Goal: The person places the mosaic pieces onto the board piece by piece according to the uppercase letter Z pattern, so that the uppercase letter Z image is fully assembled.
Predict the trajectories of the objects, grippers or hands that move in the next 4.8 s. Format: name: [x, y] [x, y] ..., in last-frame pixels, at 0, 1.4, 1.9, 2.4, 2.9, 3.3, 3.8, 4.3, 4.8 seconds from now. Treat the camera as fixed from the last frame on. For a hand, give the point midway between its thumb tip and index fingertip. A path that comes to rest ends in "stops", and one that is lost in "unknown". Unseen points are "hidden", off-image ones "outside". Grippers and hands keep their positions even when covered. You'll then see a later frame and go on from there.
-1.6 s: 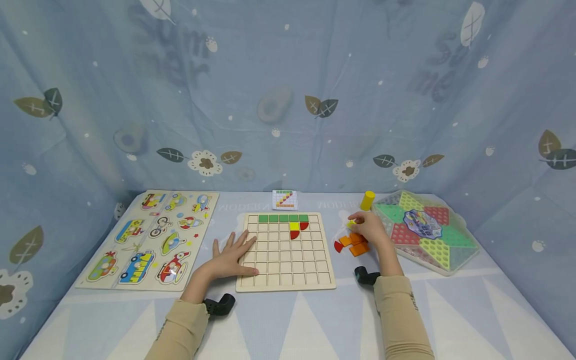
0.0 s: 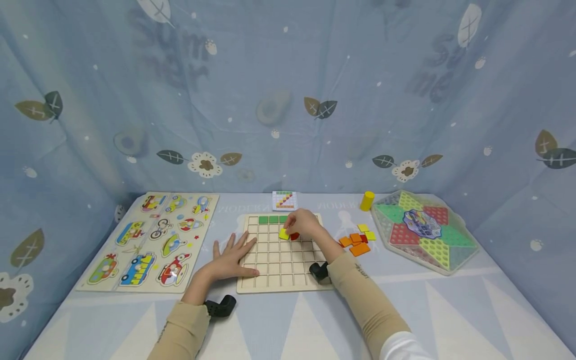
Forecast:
red quarter-circle tile: [338, 247] [338, 247] [338, 247] [338, 246] [338, 242] [322, 229] [297, 237] [285, 242] [284, 246]
right hand: [282, 233] [313, 220] [342, 221] [335, 245] [335, 244] [317, 230] [296, 236] [283, 242] [282, 244]

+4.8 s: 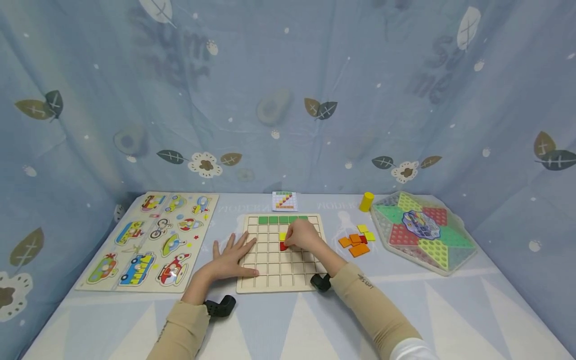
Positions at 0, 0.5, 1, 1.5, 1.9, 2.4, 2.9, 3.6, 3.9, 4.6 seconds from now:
yellow square tile: [370, 236] [370, 236] [370, 236] [370, 236] [370, 236] [367, 236] [365, 235] [335, 219] [307, 222] [273, 245]
right hand: [282, 244] [291, 232] [320, 218] [351, 218] [364, 231] [362, 235] [362, 237] [329, 222] [304, 222] [270, 244]

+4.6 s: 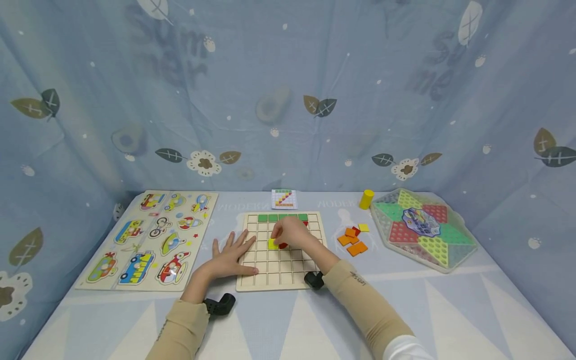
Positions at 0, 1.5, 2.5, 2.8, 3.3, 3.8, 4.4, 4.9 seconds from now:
red quarter-circle tile: [356, 231] hidden [353, 230] [351, 228] [328, 224] [304, 232] [286, 242] [277, 250]
right hand: [270, 242] [315, 218] [352, 230] [349, 227] [322, 220] [298, 229] [286, 242] [275, 247]

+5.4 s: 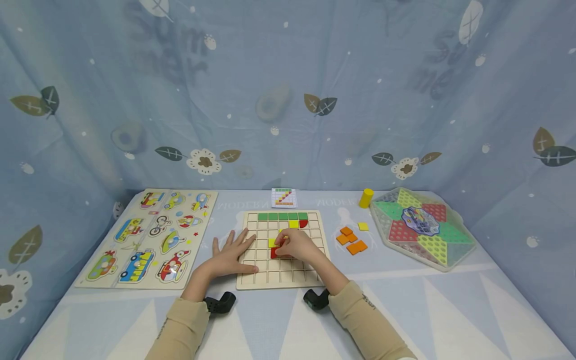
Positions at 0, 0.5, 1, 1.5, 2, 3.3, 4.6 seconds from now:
yellow square tile: [364, 226] [364, 226] [364, 226] [364, 226] [364, 226] hidden [293, 230]
right hand: [273, 250] [273, 251] [272, 253] [273, 251] [296, 225] [347, 224] [290, 229]

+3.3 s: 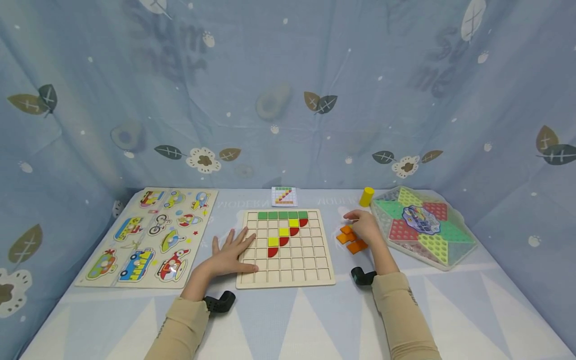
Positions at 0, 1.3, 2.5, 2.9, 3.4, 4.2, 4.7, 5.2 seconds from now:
yellow square tile: hidden [293, 229] [261, 252] stops
orange square tile: [346, 230] [346, 230] [346, 230] [346, 230] [346, 230] [346, 230] [335, 229] [301, 227]
right hand: [347, 223] [290, 228] [259, 249] [269, 239] [300, 224] [335, 228] [333, 228] [298, 225]

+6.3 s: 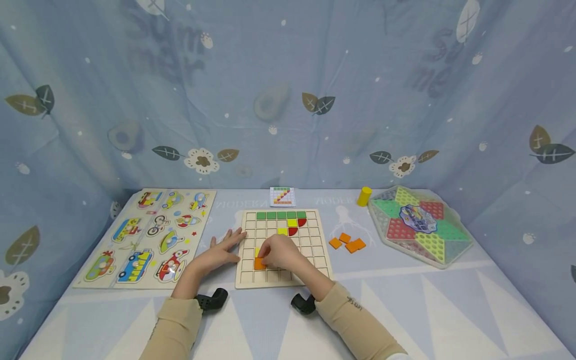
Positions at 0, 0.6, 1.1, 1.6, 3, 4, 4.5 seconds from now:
orange square tile: [345, 238] [345, 238] [345, 238] [345, 238] [288, 242] [273, 263] [272, 264]
right hand: [257, 262] [266, 253] [298, 238] [333, 226] [285, 241] [271, 262] [290, 246]

